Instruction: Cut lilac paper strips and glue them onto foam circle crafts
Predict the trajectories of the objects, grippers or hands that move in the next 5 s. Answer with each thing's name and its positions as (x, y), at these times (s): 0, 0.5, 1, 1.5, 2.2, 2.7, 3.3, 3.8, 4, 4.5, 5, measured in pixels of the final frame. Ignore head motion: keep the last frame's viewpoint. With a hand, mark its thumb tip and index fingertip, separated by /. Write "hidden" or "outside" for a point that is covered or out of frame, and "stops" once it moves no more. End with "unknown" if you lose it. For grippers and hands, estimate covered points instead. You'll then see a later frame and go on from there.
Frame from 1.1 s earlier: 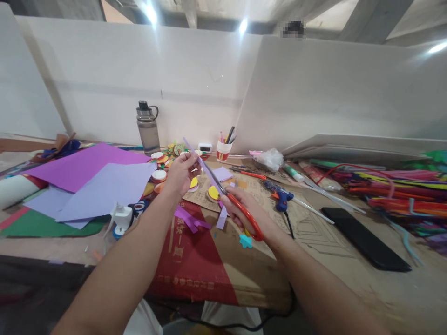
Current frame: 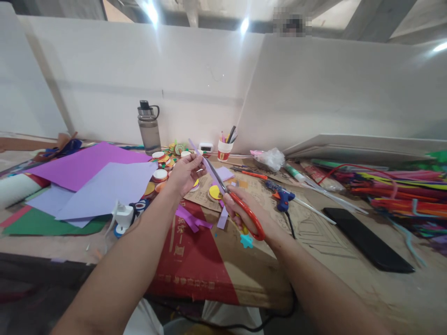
long lilac paper strip: (207, 167) (208, 167) (207, 172) (207, 172) (209, 171) (210, 172) (210, 173) stops

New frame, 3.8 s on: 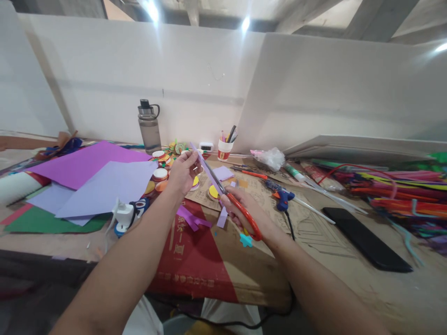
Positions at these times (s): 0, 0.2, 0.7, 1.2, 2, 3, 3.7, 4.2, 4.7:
long lilac paper strip: (210, 174) (209, 174) (211, 175) (211, 175) (211, 179) (212, 182) stops

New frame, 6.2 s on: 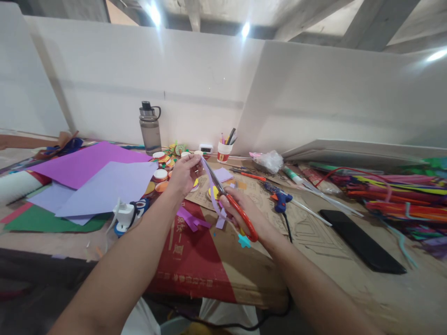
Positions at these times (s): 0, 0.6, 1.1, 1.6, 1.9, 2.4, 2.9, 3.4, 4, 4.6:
red and yellow scissors: (226, 195) (227, 194) (227, 194) (228, 193) (227, 194) (227, 192) (228, 192) (228, 193) (230, 191) (256, 180)
long lilac paper strip: (212, 186) (215, 186) (213, 186) (214, 186) (216, 186) (216, 186) (216, 187) (216, 187) (213, 179) (215, 176)
right hand: (217, 200)/(224, 205) (217, 200)/(225, 204) (218, 199)/(224, 205) (217, 198)/(225, 204) (218, 198)/(225, 204) (218, 199)/(225, 204) (219, 198)/(227, 205) (219, 198)/(228, 205) (223, 191)/(229, 203) (251, 173)/(249, 184)

